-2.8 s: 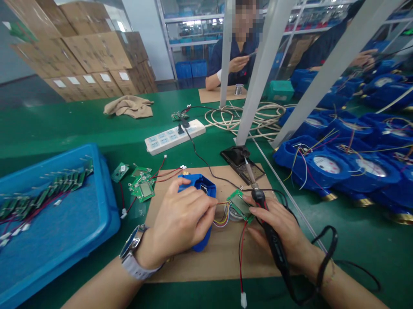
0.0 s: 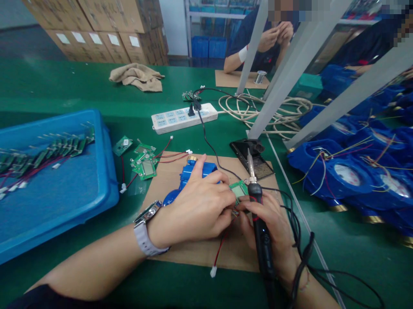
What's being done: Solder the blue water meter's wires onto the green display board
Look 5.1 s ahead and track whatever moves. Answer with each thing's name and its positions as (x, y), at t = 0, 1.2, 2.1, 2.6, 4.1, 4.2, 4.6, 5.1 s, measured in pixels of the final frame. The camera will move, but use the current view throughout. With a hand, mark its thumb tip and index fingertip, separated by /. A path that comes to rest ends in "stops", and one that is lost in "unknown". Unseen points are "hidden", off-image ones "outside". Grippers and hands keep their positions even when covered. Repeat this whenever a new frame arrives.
black and red soldering iron: (259, 219) (261, 221) (268, 218) (266, 220) (268, 209) (267, 210) (268, 213) (311, 247)
left hand: (232, 206)/(228, 209) (231, 205)/(226, 210) (232, 203)/(229, 208) (232, 205)/(229, 209) (225, 199)/(222, 204) (226, 198)/(222, 203) (227, 200)/(223, 203) (228, 201)/(223, 204)
right hand: (244, 211)/(237, 209) (244, 213)/(241, 211) (245, 214)/(253, 210) (247, 216)/(247, 217) (243, 211)/(253, 196) (241, 211)/(252, 196) (242, 217)/(253, 197) (270, 233)/(287, 219)

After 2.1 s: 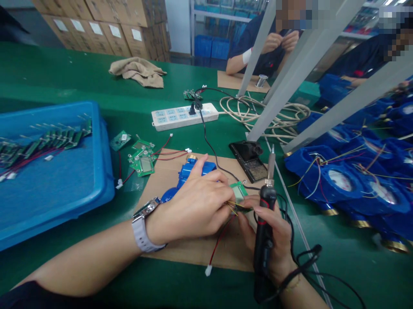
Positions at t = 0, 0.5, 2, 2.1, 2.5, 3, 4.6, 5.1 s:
black and red soldering iron: (265, 219) (263, 220) (265, 210) (264, 210) (265, 214) (305, 248) (295, 235) (287, 246)
left hand: (230, 203)/(227, 208) (230, 205)/(228, 208) (224, 199)/(220, 203) stops
right hand: (243, 214)/(251, 210) (244, 216)/(245, 217) (240, 211)/(251, 196) (239, 211)/(250, 197) (240, 217)/(251, 198) (266, 234)/(283, 220) (266, 224)/(285, 210) unknown

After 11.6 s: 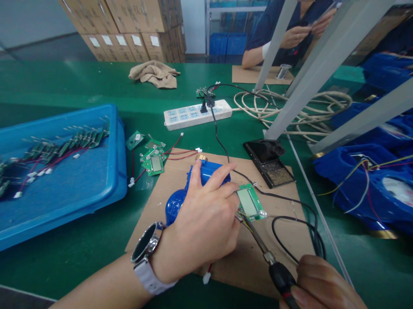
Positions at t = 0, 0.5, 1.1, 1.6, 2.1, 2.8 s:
black and red soldering iron: hidden hidden (369, 227) (332, 232) (386, 245) (309, 244)

